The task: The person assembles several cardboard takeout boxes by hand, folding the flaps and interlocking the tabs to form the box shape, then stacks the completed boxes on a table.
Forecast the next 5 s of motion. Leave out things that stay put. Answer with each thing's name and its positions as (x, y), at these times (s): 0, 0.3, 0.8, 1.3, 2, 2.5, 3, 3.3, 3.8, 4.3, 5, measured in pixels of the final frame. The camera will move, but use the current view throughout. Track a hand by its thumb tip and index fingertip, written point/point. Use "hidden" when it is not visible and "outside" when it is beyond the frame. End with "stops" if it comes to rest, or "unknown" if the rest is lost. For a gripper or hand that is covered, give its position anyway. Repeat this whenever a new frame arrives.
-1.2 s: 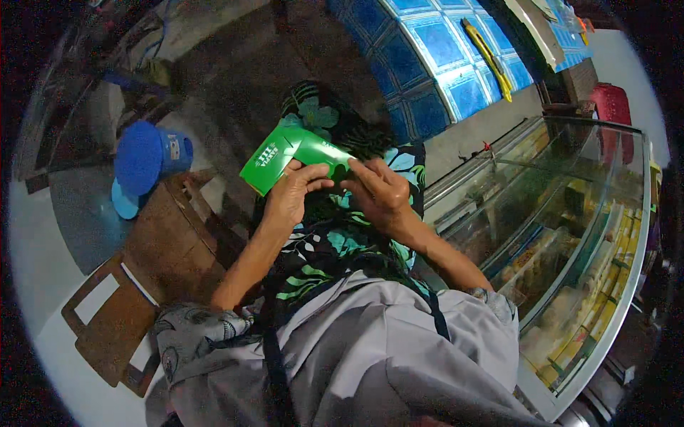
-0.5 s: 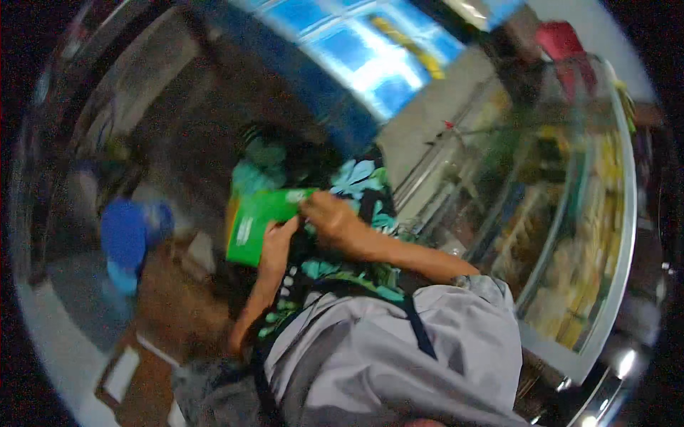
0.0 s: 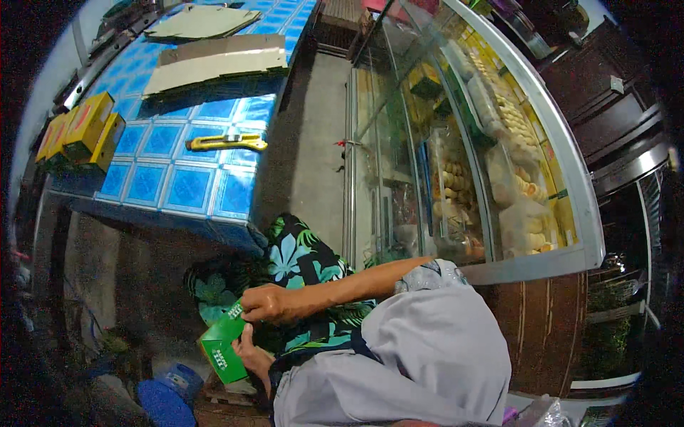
green and yellow cardboard box: (224, 342) (194, 317) (233, 309) (232, 321) (226, 324) (203, 324) (190, 319) (188, 315) (231, 337) (253, 340) (246, 357)
left hand: (247, 326)/(244, 320) (244, 323)/(232, 312) (261, 337)/(244, 316) (222, 312)/(221, 306) (224, 317)/(220, 311) (213, 323)/(205, 317) (211, 320)/(205, 313) (202, 317)/(203, 312) (247, 326)/(236, 319) (265, 353)/(261, 342) (264, 336)/(262, 329)
right hand: (256, 321)/(249, 317) (231, 317)/(229, 307) (255, 318)/(242, 307) (246, 324)/(244, 316) (246, 318)/(220, 308) (228, 316)/(210, 310) (219, 311)/(205, 305) (216, 310)/(208, 302) (221, 314)/(229, 297) (247, 312)/(244, 307) (270, 337)/(258, 341)

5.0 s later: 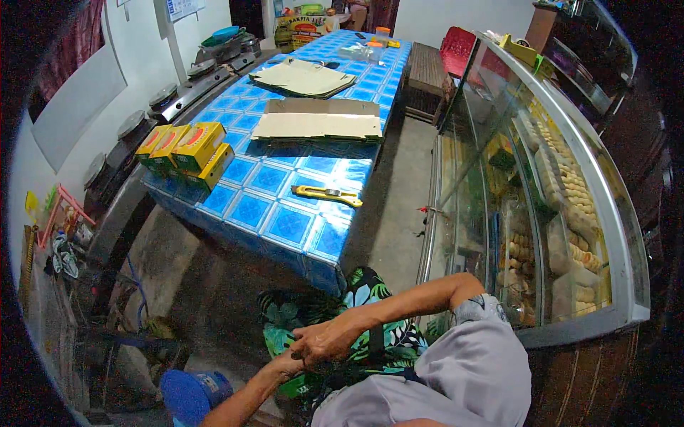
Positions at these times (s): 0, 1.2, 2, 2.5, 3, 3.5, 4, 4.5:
green and yellow cardboard box: (299, 376) (303, 369) (311, 344) (313, 345) (311, 346) (319, 343) (311, 348) (328, 346)
left hand: (322, 365)/(321, 359) (321, 360)/(324, 350) (315, 348)/(309, 326) (314, 338)/(314, 326) (324, 335)/(318, 324) (333, 331)/(324, 322) (328, 351)/(323, 340) (302, 349)/(298, 346)
right hand: (330, 364)/(318, 364) (333, 363)/(327, 358) (313, 326)/(309, 307) (317, 335)/(316, 310) (323, 334)/(319, 312) (331, 328)/(330, 314) (326, 339)/(322, 333) (326, 325)/(332, 329)

